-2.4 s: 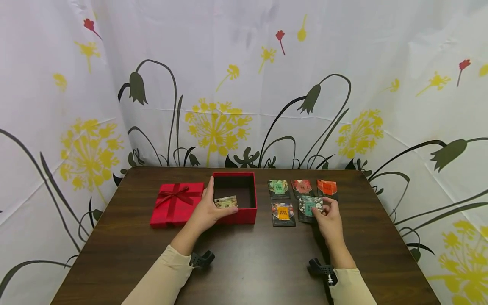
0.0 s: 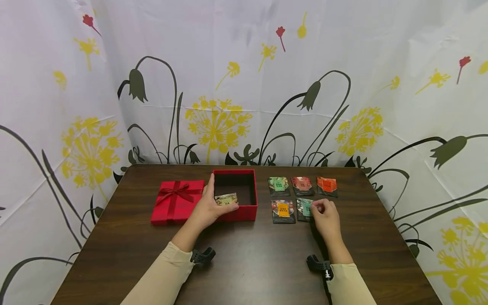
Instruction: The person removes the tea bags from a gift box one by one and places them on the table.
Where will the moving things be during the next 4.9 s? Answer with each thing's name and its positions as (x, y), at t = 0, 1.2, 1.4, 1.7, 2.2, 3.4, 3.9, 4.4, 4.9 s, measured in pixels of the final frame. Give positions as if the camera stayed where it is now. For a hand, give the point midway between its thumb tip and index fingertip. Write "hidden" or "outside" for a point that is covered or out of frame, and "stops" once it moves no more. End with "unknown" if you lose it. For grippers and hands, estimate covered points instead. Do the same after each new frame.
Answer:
right hand: (302, 205) (245, 182) (237, 180) (228, 175) (227, 177) (220, 184) (216, 187) (214, 192) (213, 195)

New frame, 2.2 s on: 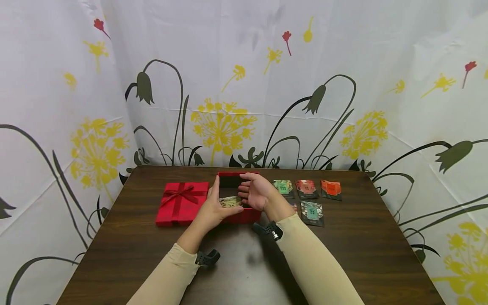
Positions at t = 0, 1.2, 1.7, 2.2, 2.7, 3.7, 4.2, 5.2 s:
pale yellow tea bag: (230, 202) (230, 202) (230, 202) (230, 202) (228, 203) (228, 198) (231, 189) (238, 176)
right hand: (232, 179) (225, 186) (221, 189) (219, 193) (217, 197) (220, 195) (219, 184) (232, 172)

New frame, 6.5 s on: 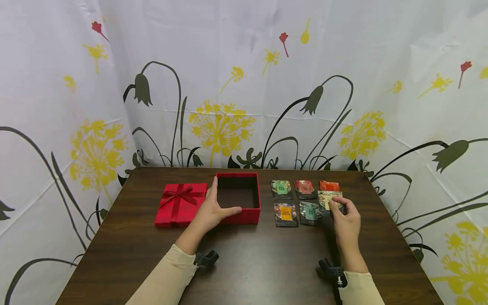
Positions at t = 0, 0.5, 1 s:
pale yellow tea bag: (330, 203) (341, 212) (337, 213)
right hand: (320, 198) (332, 207) (326, 210)

